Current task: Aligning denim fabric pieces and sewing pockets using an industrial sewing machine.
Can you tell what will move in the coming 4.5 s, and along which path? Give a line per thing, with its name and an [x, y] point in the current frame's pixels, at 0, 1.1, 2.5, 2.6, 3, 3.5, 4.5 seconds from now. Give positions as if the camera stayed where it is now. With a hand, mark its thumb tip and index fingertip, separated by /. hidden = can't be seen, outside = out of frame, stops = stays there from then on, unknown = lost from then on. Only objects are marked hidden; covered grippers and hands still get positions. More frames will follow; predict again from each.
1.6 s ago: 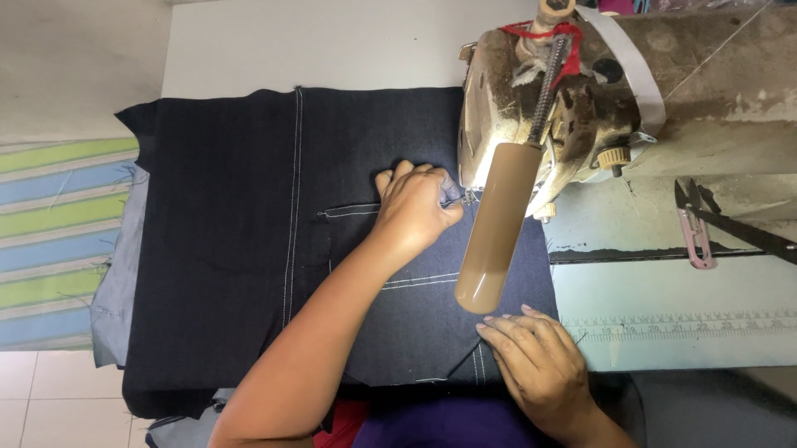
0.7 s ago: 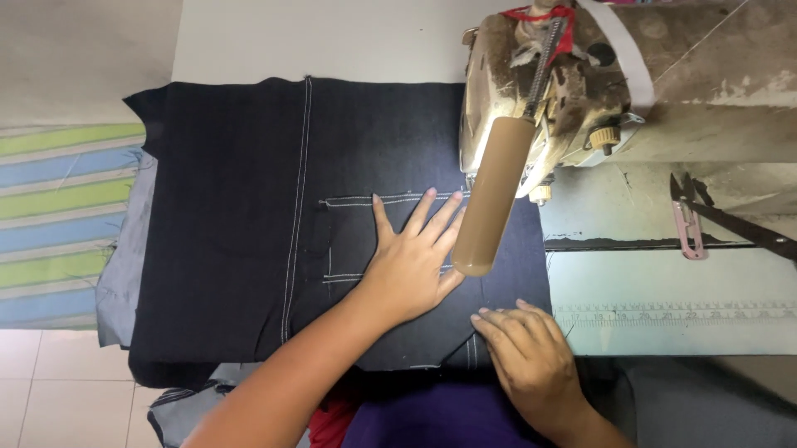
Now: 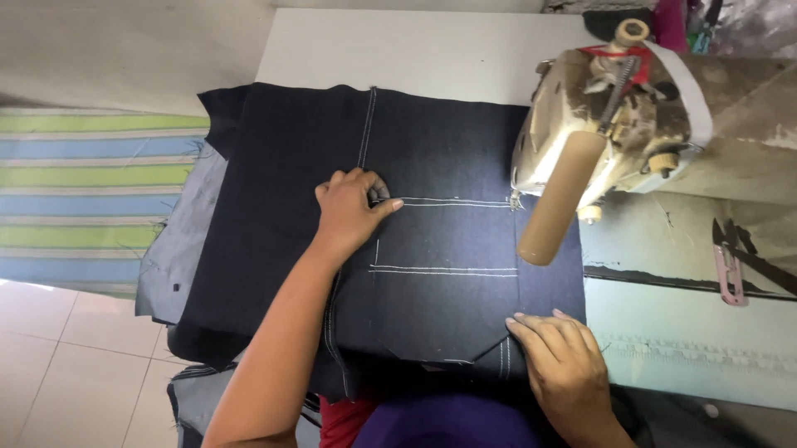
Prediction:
left hand: [401, 205]/[384, 204] [397, 221]/[376, 202] [384, 204]/[378, 191] [385, 205]/[379, 191] [445, 215]/[458, 222] [505, 263]/[505, 224] [484, 353]/[496, 329]
right hand: [525, 335]/[511, 321] [515, 318]/[526, 298] [511, 329]/[508, 295] [511, 329]/[509, 294] [509, 329]/[505, 294] [512, 326]/[511, 304] [515, 331]/[513, 322]

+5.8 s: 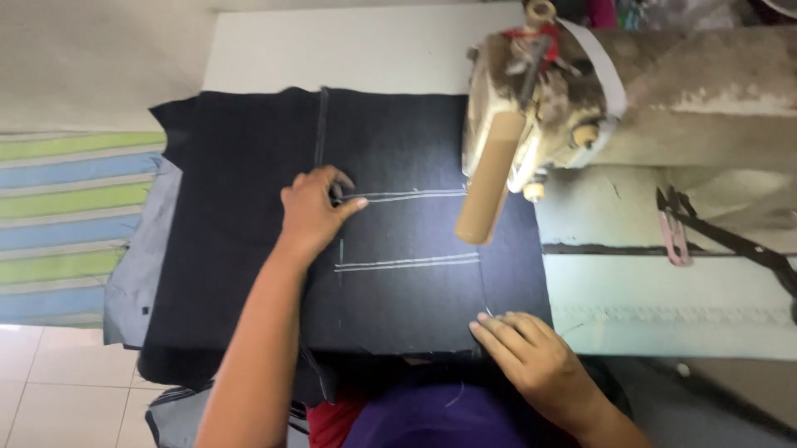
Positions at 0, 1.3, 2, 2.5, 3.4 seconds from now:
left hand: [366, 205]/[351, 192] [453, 246]/[457, 206] [480, 285]/[477, 230] [479, 291]/[476, 232] [477, 340]/[460, 312]
right hand: [494, 333]/[475, 324] [488, 327]/[475, 321] [488, 327]/[491, 319] [487, 329]/[480, 316] [476, 319]/[476, 308]

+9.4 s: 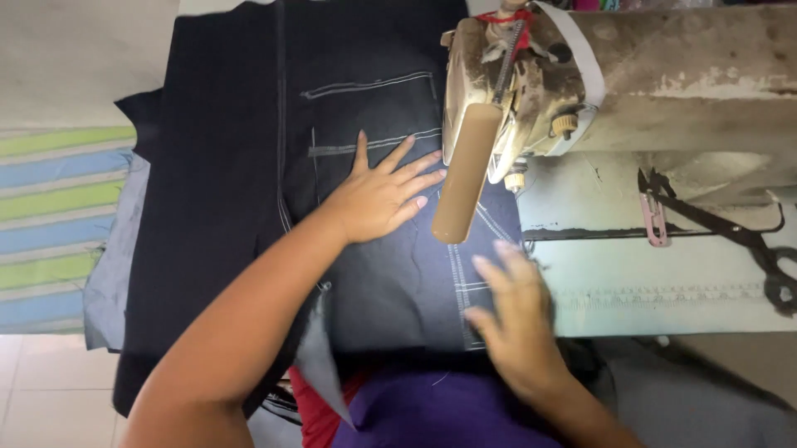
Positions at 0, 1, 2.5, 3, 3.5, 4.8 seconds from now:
dark denim panel with stitched pocket: [355, 218] [394, 245] [374, 254] [377, 252] [379, 252] [386, 222]
left hand: [425, 202]/[444, 174] [389, 175]/[385, 138] [446, 253]/[421, 239] [438, 241]/[422, 232] [426, 235]/[428, 227] [427, 218]/[445, 189]
right hand: [489, 301]/[501, 256] [506, 264]/[516, 219] [464, 204]/[468, 211] [460, 198]/[464, 206] [470, 234]/[457, 222] unknown

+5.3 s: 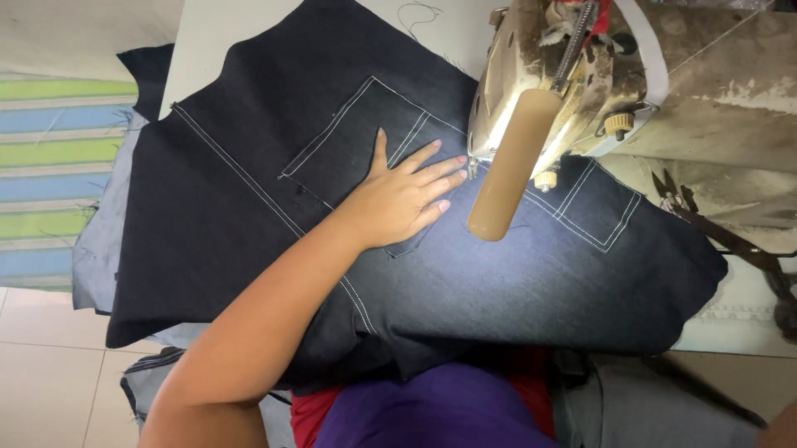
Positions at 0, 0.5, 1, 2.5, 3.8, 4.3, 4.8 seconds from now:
dark denim panel with stitched pocket: [405, 212] [403, 213] [444, 250] [446, 237] [439, 239] [443, 241] [446, 245]
left hand: [443, 204]/[465, 177] [436, 208]/[462, 176] [470, 245]/[451, 217] [449, 226]/[460, 184] [460, 312]/[482, 275] [437, 241]/[431, 234] [445, 223]/[443, 216]

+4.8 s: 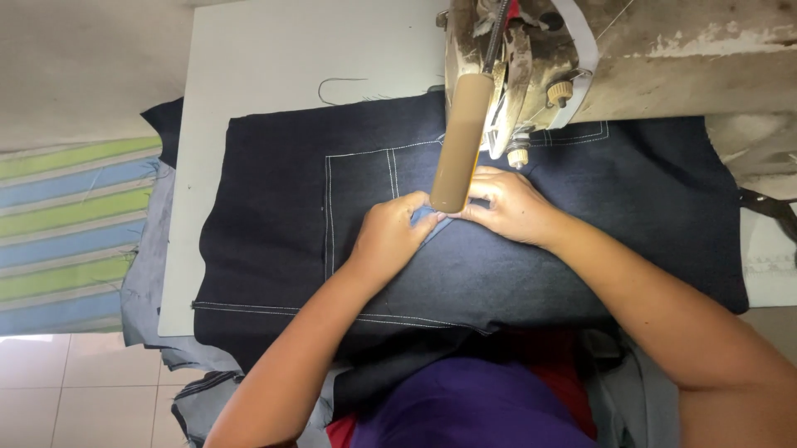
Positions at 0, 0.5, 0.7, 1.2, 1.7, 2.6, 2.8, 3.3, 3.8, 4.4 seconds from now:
left hand: [439, 216]/[437, 210] [437, 230]/[433, 226] [456, 233]/[433, 216] [445, 266]/[459, 244] [438, 265]/[457, 243] [442, 266]/[459, 255] [427, 264]/[449, 260] [433, 223]/[439, 191] [366, 184]/[369, 151] [429, 258]/[458, 241]
right hand: [444, 216]/[451, 208] [450, 210]/[457, 207] [452, 214]/[454, 208] [484, 231]/[470, 236] [477, 233]/[466, 232] [495, 239]/[468, 233] [490, 271]/[457, 247] [490, 276]/[458, 247] [494, 284]/[457, 247] [675, 264]/[700, 259]

